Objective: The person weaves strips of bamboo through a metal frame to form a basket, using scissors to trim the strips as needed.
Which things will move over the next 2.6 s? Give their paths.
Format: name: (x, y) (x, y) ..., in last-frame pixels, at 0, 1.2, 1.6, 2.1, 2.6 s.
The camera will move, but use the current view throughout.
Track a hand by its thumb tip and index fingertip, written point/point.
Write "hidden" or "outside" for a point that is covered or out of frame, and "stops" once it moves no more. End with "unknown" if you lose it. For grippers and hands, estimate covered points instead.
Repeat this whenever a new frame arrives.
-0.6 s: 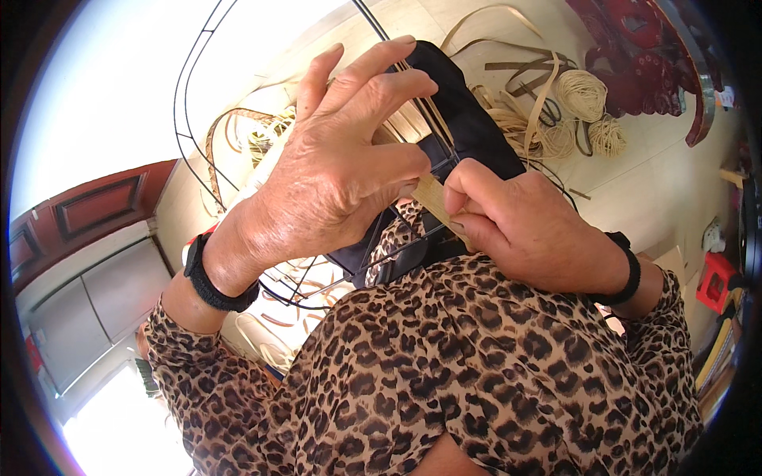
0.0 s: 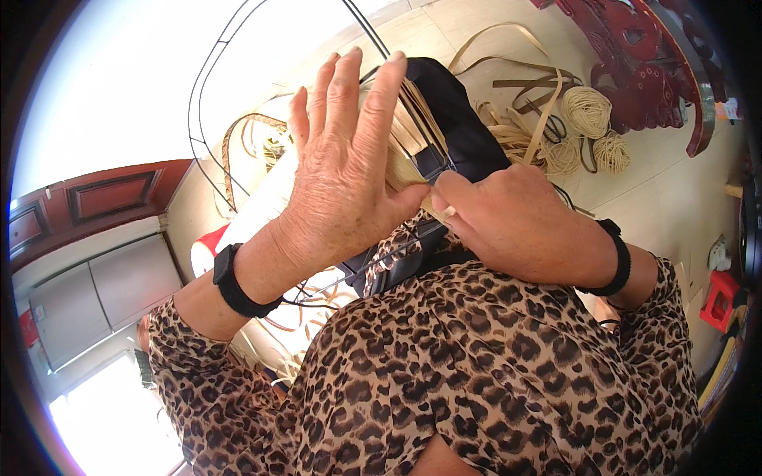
flat tan bamboo strip: (426, 202) (422, 223) (410, 224) (389, 236) (325, 129)
left hand: (408, 170)/(417, 52) (424, 193)/(406, 91) (411, 205)/(398, 87) (405, 255)/(362, 70) (337, 142)/(343, 114)
right hand: (478, 209)/(471, 184) (446, 205)/(447, 187) (433, 218)/(451, 213) (458, 245)/(465, 239) (457, 134)/(466, 126)

